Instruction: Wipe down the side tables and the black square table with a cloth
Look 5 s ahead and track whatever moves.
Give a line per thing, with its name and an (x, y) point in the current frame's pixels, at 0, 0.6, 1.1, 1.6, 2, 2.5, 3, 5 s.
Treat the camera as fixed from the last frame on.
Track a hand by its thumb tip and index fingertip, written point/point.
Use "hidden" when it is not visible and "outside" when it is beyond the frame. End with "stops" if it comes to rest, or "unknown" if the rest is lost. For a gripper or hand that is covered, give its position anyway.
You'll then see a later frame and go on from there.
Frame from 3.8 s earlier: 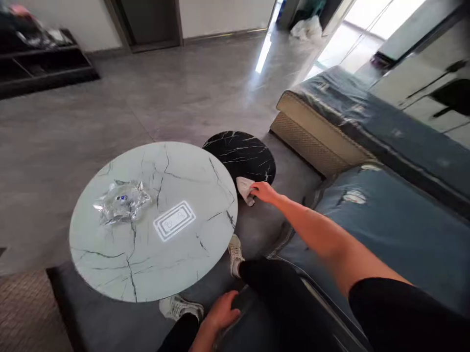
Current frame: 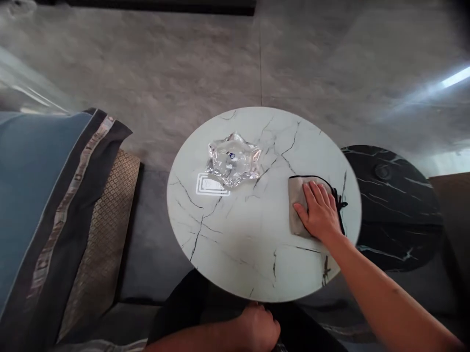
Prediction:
gray cloth with black trim: (314, 206) (236, 255) (291, 254) (226, 237) (257, 250) (258, 260) (311, 338) outside
left hand: (270, 351)/(269, 337) outside/(258, 338) (244, 350)/(251, 331) (263, 337)/(271, 321) (261, 341)/(267, 324) outside/(277, 337) (273, 304)/(263, 290) outside
right hand: (293, 206)/(300, 186) (219, 259)/(224, 232) (274, 254)/(285, 230) (208, 244)/(219, 215) (252, 256)/(258, 230) (278, 287)/(272, 289) outside outside

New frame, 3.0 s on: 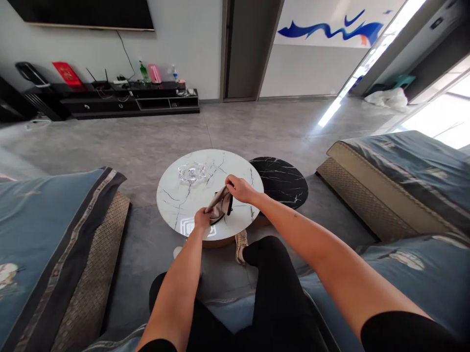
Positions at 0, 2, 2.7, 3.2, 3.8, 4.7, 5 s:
gray cloth with black trim: (220, 204) (225, 204) (225, 195) (242, 231) (223, 203) (223, 211) (223, 211)
left hand: (213, 210)/(209, 210) (182, 185)/(183, 185) (160, 185)/(158, 184) (163, 223)/(146, 214) (195, 182)/(190, 181) (199, 230)/(198, 230) (220, 211)/(216, 200)
right hand: (228, 186)/(226, 187) (261, 173)/(259, 175) (277, 160)/(273, 164) (303, 183)/(306, 182) (245, 173)/(246, 174) (247, 216)/(249, 219) (226, 209)/(224, 197)

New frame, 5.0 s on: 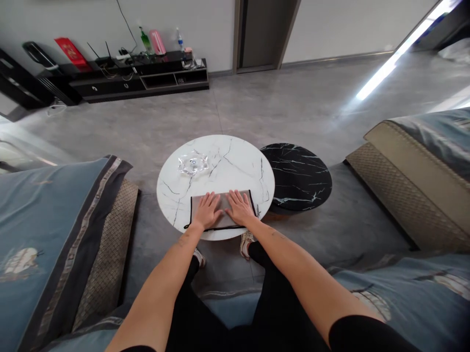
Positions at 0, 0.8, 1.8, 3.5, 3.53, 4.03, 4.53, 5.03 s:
gray cloth with black trim: (222, 210) (224, 209) (198, 213) (180, 204) (180, 203) (252, 186) (183, 209) (249, 189)
left hand: (219, 210)/(217, 196) (198, 197)/(199, 195) (231, 267)/(231, 259) (223, 262)/(230, 250) (223, 262)/(229, 250) (223, 265)/(226, 253) unknown
right hand: (226, 209)/(226, 194) (247, 192)/(248, 191) (201, 205)/(203, 194) (164, 211)/(166, 195) (167, 209)/(170, 194) (240, 181)/(250, 173) (168, 219)/(170, 202) (237, 188)/(246, 179)

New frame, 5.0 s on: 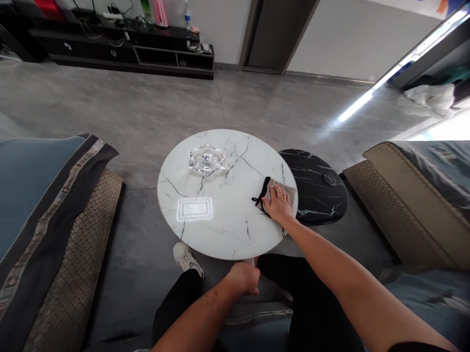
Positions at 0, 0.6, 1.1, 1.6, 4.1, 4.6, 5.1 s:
gray cloth with black trim: (278, 199) (241, 203) (239, 147) (257, 144) (186, 225) (257, 235) (268, 165)
left hand: (259, 298)/(255, 278) (262, 298)/(256, 280) (264, 301)/(260, 286) (261, 295)/(258, 281) unknown
right hand: (264, 196)/(272, 186) (228, 213)/(228, 194) (226, 149)/(229, 139) (246, 142)/(251, 136) (183, 250)/(170, 229) (254, 260)/(245, 232) (259, 166)/(260, 156)

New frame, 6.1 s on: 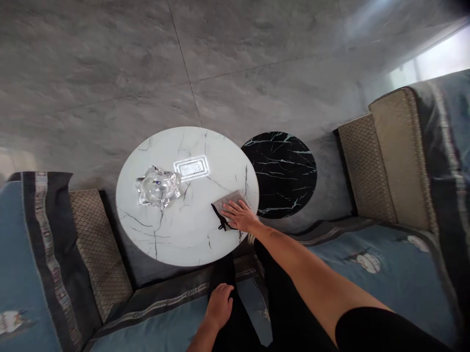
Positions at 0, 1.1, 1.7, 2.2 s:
gray cloth with black trim: (231, 209) (285, 144) (314, 154) (278, 181)
left hand: (229, 300)/(234, 289) (262, 281)/(260, 275) (266, 289)/(264, 281) (265, 297)/(262, 287)
right hand: (229, 223)/(221, 211) (273, 153)/(277, 139) (303, 158)/(309, 146) (278, 192)/(274, 181)

